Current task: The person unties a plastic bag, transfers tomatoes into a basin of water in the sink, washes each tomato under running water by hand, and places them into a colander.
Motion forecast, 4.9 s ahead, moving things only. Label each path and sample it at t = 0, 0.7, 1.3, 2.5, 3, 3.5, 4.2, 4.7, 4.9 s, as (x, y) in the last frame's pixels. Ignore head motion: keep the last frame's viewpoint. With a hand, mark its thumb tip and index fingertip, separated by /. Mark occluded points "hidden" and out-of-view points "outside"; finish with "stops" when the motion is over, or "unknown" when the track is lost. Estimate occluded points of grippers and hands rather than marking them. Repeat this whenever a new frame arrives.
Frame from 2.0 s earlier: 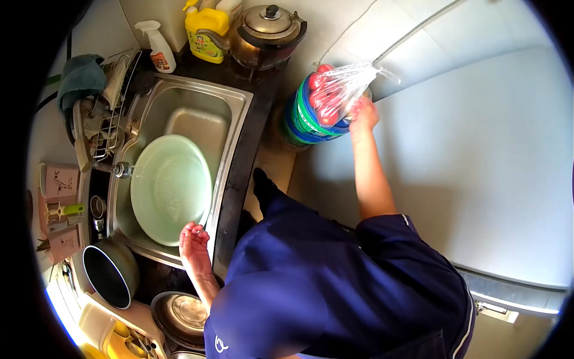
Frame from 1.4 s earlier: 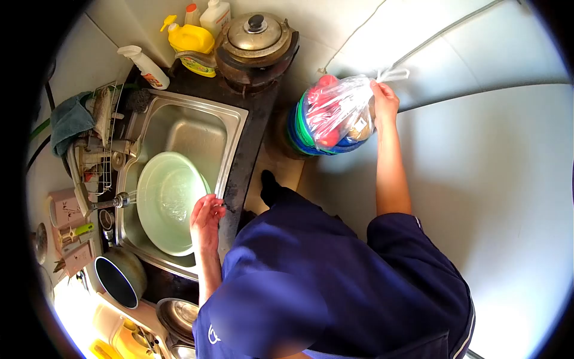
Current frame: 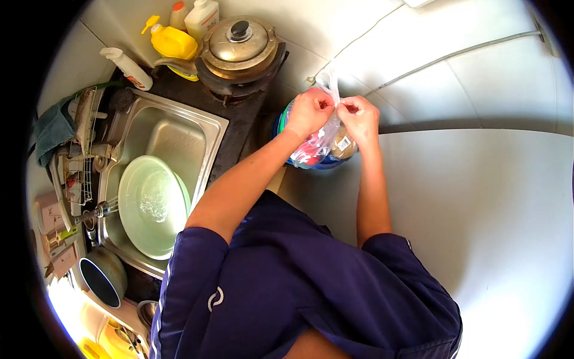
left hand: (331, 105)/(329, 104) (330, 111)/(330, 110) (328, 111)/(327, 106) (327, 113)/(326, 111) (329, 113)/(328, 112) (335, 115)/(335, 117) (332, 106)/(334, 111) (334, 104)/(336, 105) (329, 110)/(330, 104)
right hand: (341, 105)/(342, 104) (342, 110)/(340, 108) (336, 115)/(336, 112) (339, 118)/(342, 114) (342, 115)/(343, 113) (346, 116)/(351, 109) (369, 107)/(371, 107) (359, 110)/(358, 101) (343, 119)/(344, 111)

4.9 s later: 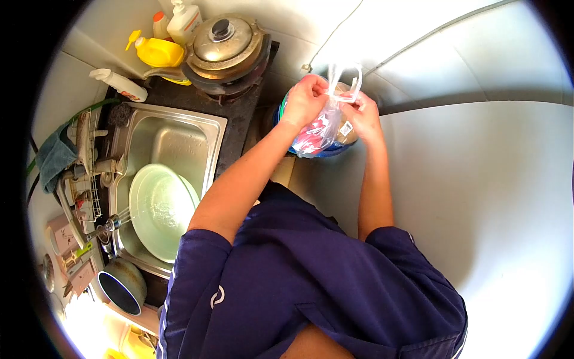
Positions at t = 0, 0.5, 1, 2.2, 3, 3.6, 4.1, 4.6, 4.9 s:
clear plastic bag: (318, 124) (319, 124) (321, 121) (330, 106) (310, 117) (310, 121) (308, 114) (310, 111) (306, 115)
left hand: (324, 96)/(324, 90) (326, 102)/(326, 95) (324, 94)/(312, 94) (302, 37)/(302, 42) (309, 144)/(305, 138) (292, 152)/(282, 151) (267, 154)/(272, 117) (277, 152)/(284, 115) (274, 156)/(272, 127)
right hand: (340, 104)/(340, 95) (342, 99)/(345, 96) (343, 101)/(346, 85) (420, 113)/(416, 103) (349, 123)/(330, 134) (330, 90)/(337, 80) (336, 81)/(351, 74) (304, 83)/(309, 83) (310, 89)/(311, 87)

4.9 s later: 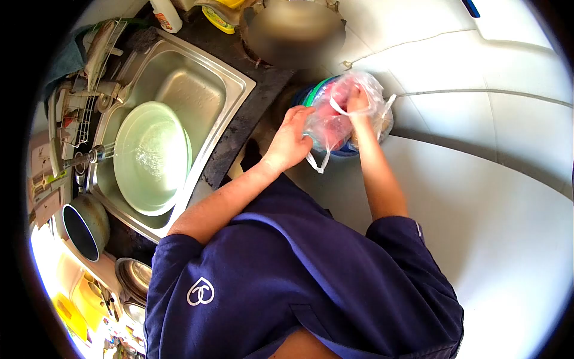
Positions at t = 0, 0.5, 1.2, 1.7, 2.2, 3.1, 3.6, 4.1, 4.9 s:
clear plastic bag: (343, 109) (343, 111) (343, 109) (345, 112) (348, 113) (364, 112) (362, 110) stops
red tomato: hidden hidden hidden hidden hidden hidden (376, 100) (311, 101) (133, 182)
red tomato: hidden hidden hidden hidden hidden hidden (386, 85) (352, 91) (180, 163)
left hand: (304, 137)/(314, 109) (292, 137)/(295, 129) (317, 133)/(313, 116) (316, 133)/(312, 126) (328, 130)/(324, 124) (345, 123)/(337, 103) (328, 110)/(328, 109) (259, 96)/(271, 87) (145, 166)/(156, 164)
right hand: (351, 87)/(351, 85) (371, 80)/(367, 77) (337, 97)/(346, 92) (342, 100)/(351, 96) (336, 96)/(338, 88) (360, 106)/(353, 91) (392, 91)/(378, 82) (361, 89)/(316, 79) (174, 151)/(172, 143)

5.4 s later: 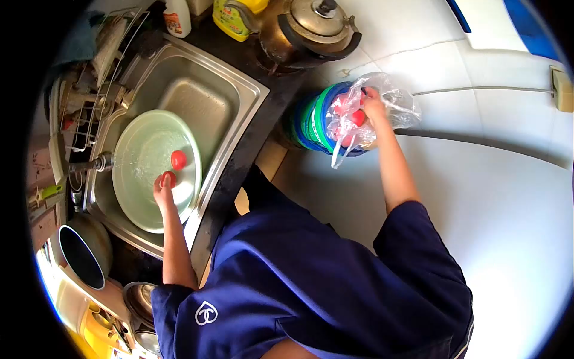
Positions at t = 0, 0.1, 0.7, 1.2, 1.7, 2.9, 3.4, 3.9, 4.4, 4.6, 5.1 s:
clear plastic bag: (370, 109) (369, 110) (376, 109) (373, 111) (364, 114) (359, 107) (359, 110) (364, 110) (382, 111) (380, 113) (377, 106)
red tomato: (168, 180) (162, 170) (141, 157) stops
red tomato: hidden hidden (372, 94) (348, 115) (159, 182) (176, 178) (153, 160) stops
red tomato: hidden hidden hidden hidden hidden hidden hidden (359, 103) (387, 115) (397, 120) (370, 135)
left hand: (166, 176)/(165, 175) (166, 172)/(164, 169) (374, 125)/(376, 121) (353, 100)/(354, 99) (150, 176)/(160, 171) (182, 178)/(170, 175) (221, 147)/(217, 139) (375, 155)/(365, 165) (397, 160)/(392, 143) (375, 109)/(369, 116) (366, 109)/(377, 122)
right hand: (362, 96)/(364, 90) (357, 99)/(360, 89) (372, 87)/(368, 87) (368, 100)/(366, 99) (364, 122)/(362, 114) (351, 104)/(364, 98) (344, 108)/(360, 105) (355, 103)/(355, 98) (380, 121)/(385, 114) (396, 114)/(394, 104) (389, 103)/(379, 113)

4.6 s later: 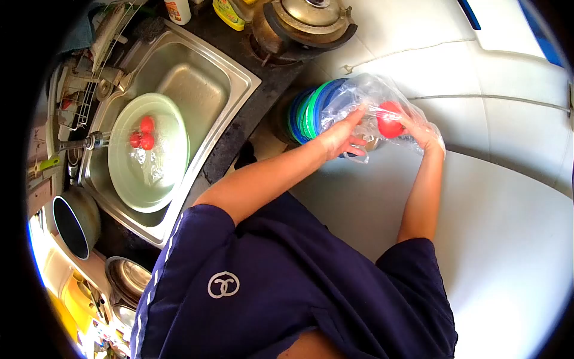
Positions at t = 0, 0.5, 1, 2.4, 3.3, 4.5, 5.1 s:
clear plastic bag: (373, 112) (369, 104) (361, 110) (335, 108) (335, 108) hidden hidden
red tomato: (390, 121) (355, 134) (196, 165) (138, 191) (117, 161) stops
red tomato: hidden hidden (217, 160) (161, 184) (158, 148) stops
red tomato: hidden hidden (340, 137) (177, 155) (149, 127) (118, 134) (117, 140)
left hand: (364, 106)/(362, 114) (353, 105)/(368, 122) (178, 150)/(211, 145) (128, 188)/(141, 181) (143, 160)/(139, 158) (109, 139)/(124, 136) (104, 145)/(114, 141)
right hand: (390, 115)/(391, 104) (383, 102)/(372, 112) (345, 124)/(346, 120) (176, 144)/(176, 153) (152, 138)/(143, 122) (110, 124)/(115, 128) (110, 136)/(113, 135)

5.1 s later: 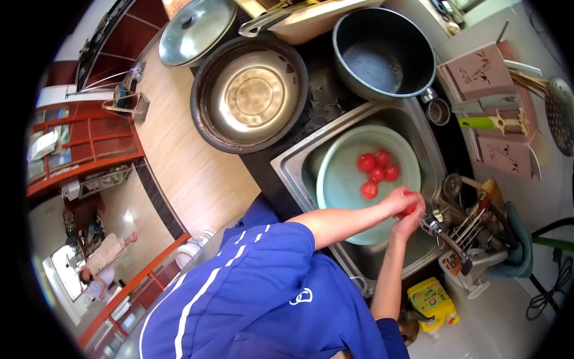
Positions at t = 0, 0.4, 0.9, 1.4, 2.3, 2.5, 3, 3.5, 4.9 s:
red tomato: (409, 206) (417, 206) (417, 208) (416, 210) (412, 216) (412, 219) (407, 221) (406, 215) (410, 210)
left hand: (419, 197)/(411, 198) (422, 208)/(426, 200) (422, 209)/(415, 205) (423, 211)/(416, 204) (422, 226)/(408, 220) (425, 205)/(410, 210) (421, 200)/(423, 205) (421, 196)/(409, 208) (417, 192)/(416, 203)
right hand: (419, 202)/(416, 194) (426, 204)/(423, 200) (433, 208)/(424, 204) (426, 212)/(423, 207) (425, 214)/(417, 210) (425, 218)/(423, 212) (422, 218)/(420, 211) (419, 211)/(419, 205) (422, 209)/(422, 201)

